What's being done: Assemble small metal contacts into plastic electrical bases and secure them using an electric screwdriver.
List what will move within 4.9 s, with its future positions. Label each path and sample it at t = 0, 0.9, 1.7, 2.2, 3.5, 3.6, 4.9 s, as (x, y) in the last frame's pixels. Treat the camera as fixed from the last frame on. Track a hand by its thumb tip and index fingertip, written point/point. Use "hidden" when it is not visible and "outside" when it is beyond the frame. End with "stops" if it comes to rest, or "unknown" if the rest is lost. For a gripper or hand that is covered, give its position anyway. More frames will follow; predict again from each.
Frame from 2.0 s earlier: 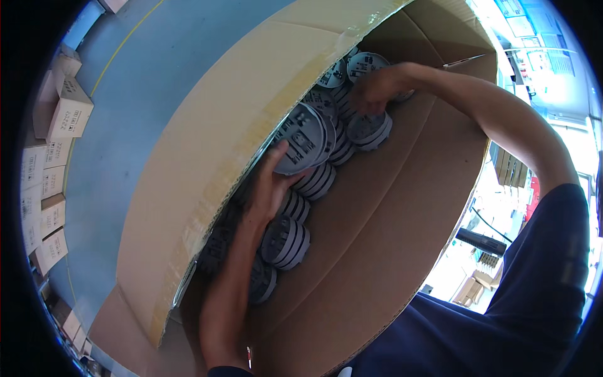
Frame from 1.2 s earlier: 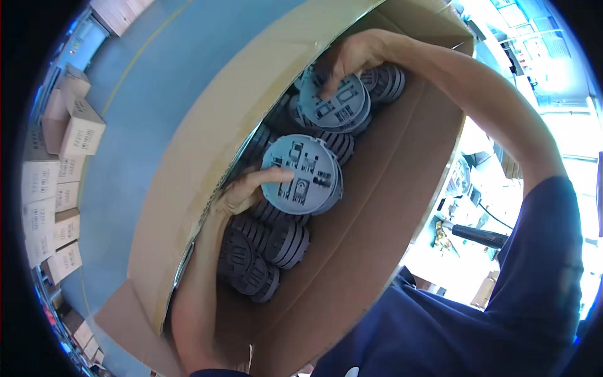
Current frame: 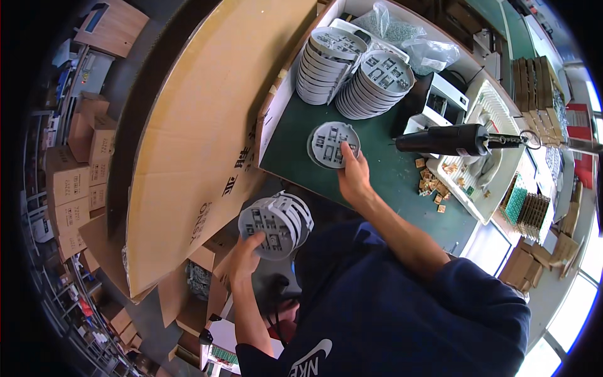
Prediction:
stack of grey round plastic bases: (274, 226) (281, 169) (295, 114) stops
stack of grey round plastic bases: (334, 145) (293, 138) stops
left hand: (259, 236)/(261, 214) (275, 171)/(280, 147) (278, 133)/(278, 121) (210, 261)/(219, 220) (219, 105)/(216, 98) (221, 102)/(219, 96) (227, 71)/(239, 75)
right hand: (343, 143)/(340, 141) (324, 152)/(310, 152) (308, 128)/(314, 132) (315, 149)/(313, 128) (281, 31)/(283, 20) (282, 30)/(288, 21) (287, 35)/(293, 24)

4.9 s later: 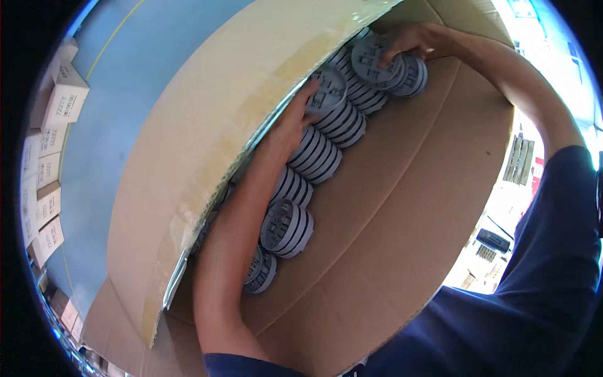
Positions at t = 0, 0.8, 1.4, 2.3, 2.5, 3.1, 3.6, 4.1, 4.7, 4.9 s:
stack of grey round plastic bases: (324, 91) outside (365, 241) (381, 238) (386, 236) (404, 196) (431, 234) stops
stack of grey round plastic bases: (379, 62) (564, 235) (399, 205) (389, 194) stops
stack of grey round plastic bases: hidden hidden hidden hidden hidden hidden (275, 330) (232, 221) (234, 236) (221, 235)
left hand: (315, 82)/(312, 85) outside/(120, 289) (364, 244)/(360, 229) (386, 238)/(377, 226) (393, 237)/(382, 227) (407, 253)/(391, 225) outside/(249, 353) (227, 207)/(214, 210) (240, 231)/(216, 225) (219, 227)/(209, 236)

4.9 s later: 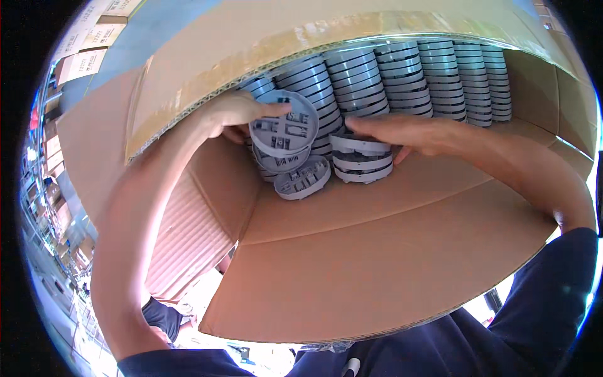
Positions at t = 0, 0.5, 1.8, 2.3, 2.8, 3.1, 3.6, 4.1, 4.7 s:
stack of grey round plastic bases: (284, 127) (292, 154) (85, 258) (395, 233) (405, 200) (418, 209) (424, 212) stops
stack of grey round plastic bases: (361, 154) (355, 158) (559, 279) (468, 244) (473, 228) (484, 209) (491, 205) (484, 218) (472, 236)
grey round plastic base: hidden hidden hidden hidden hidden hidden hidden (465, 266) (416, 254)
left hand: (297, 113)/(267, 123) (296, 135)/(276, 128) (208, 222)/(223, 188) (397, 229)/(390, 210) (402, 190)/(397, 168) (416, 195)/(413, 162) (426, 191)/(432, 164) (393, 251)/(405, 225) (417, 253)/(431, 242)
right hand: (346, 119)/(357, 137) (345, 159)/(373, 130) unknown

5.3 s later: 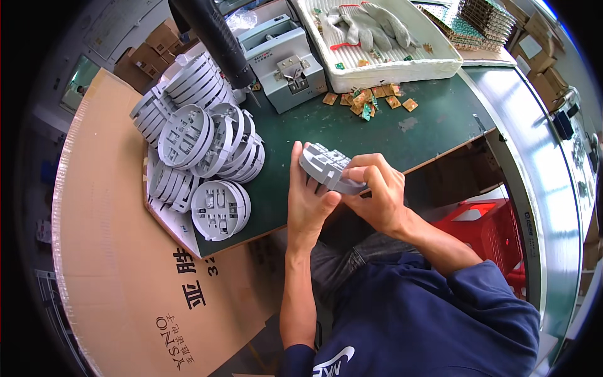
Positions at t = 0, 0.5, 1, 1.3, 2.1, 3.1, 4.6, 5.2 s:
grey round plastic base: (332, 170) (291, 182) (286, 182) (289, 182) (322, 164) (314, 162) stops
small green and tan circuit board: hidden hidden (373, 109) (374, 104) (361, 115) (344, 160) (346, 174) (358, 155)
left hand: (335, 198)/(299, 145) (246, 194)/(291, 144) (238, 194)/(291, 143) (241, 192)/(293, 144) (341, 181)/(309, 141) (332, 168)/(333, 157) (332, 186)/(332, 172) (339, 176)/(331, 161)
right hand: (342, 185)/(350, 173) (372, 120)/(367, 98) (368, 113)/(370, 95) (379, 115)/(379, 98) (363, 126)/(361, 116) (353, 171)/(341, 153) (353, 181)/(339, 165) (361, 163)/(349, 145)

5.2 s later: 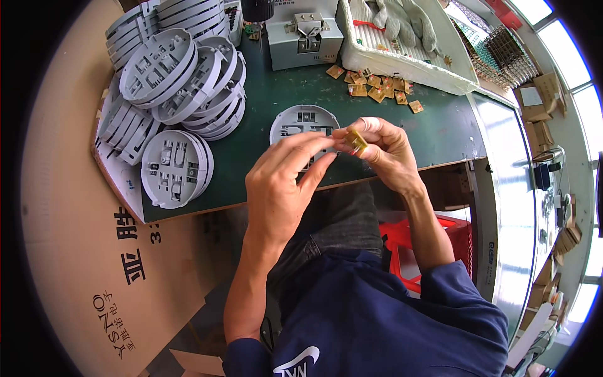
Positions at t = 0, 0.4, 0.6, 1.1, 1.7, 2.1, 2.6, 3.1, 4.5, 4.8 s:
small green and tan circuit board: (356, 141) (313, 109) (308, 113) (304, 114) stops
black electric screwdriver: (257, 10) (257, 10) (257, 10) (257, 10) outside outside (337, 18) (333, 32) outside (242, 2)
left hand: (329, 159)/(326, 140) (343, 166)/(275, 113) (338, 160)/(280, 111) (336, 155)/(298, 119) (338, 154)/(293, 118) (339, 152)/(291, 118) (337, 152)/(290, 117) (338, 151)/(291, 117) (209, 169)/(153, 155) (203, 168)/(156, 151)
right hand: (359, 151)/(347, 128) (323, 117)/(316, 97) (313, 120)/(308, 100) (317, 124)/(313, 108) outside outside outside (296, 10)/(301, 27) (271, 32)/(275, 10) (312, 112)/(322, 81)

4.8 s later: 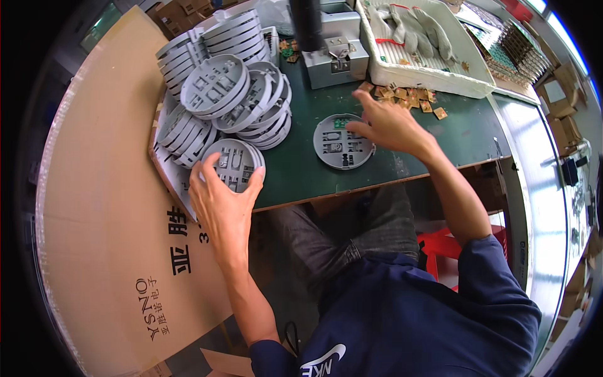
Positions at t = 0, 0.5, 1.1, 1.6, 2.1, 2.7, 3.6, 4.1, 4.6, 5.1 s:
grey round plastic base: (344, 141) (521, 121) hidden hidden hidden hidden hidden hidden hidden hidden
grey round plastic base: (230, 167) (251, 179) (303, 156) (299, 159) (306, 157) (342, 153) (343, 140) (349, 129) stops
small green and tan circuit board: (440, 113) (440, 113) (440, 113) (438, 111) (429, 110) (409, 121) (361, 121) (396, 140) (386, 132) (380, 156)
left hand: (256, 172)/(213, 156) (277, 202)/(215, 158) (253, 154)/(319, 129) (248, 155)/(314, 130) (258, 152)/(310, 129) (357, 178)/(326, 118) (327, 159)/(301, 137) (362, 119)/(375, 109) (382, 140)/(379, 129) (369, 165)/(369, 152)
right hand: (349, 124)/(356, 97) (524, 123)/(530, 119) (457, 117)/(456, 101) (434, 112)/(433, 103) (426, 113)/(421, 103) (405, 125)/(400, 113) (369, 123)/(363, 119) (406, 138)/(395, 135) (395, 142)/(388, 125) (382, 167)/(372, 144)

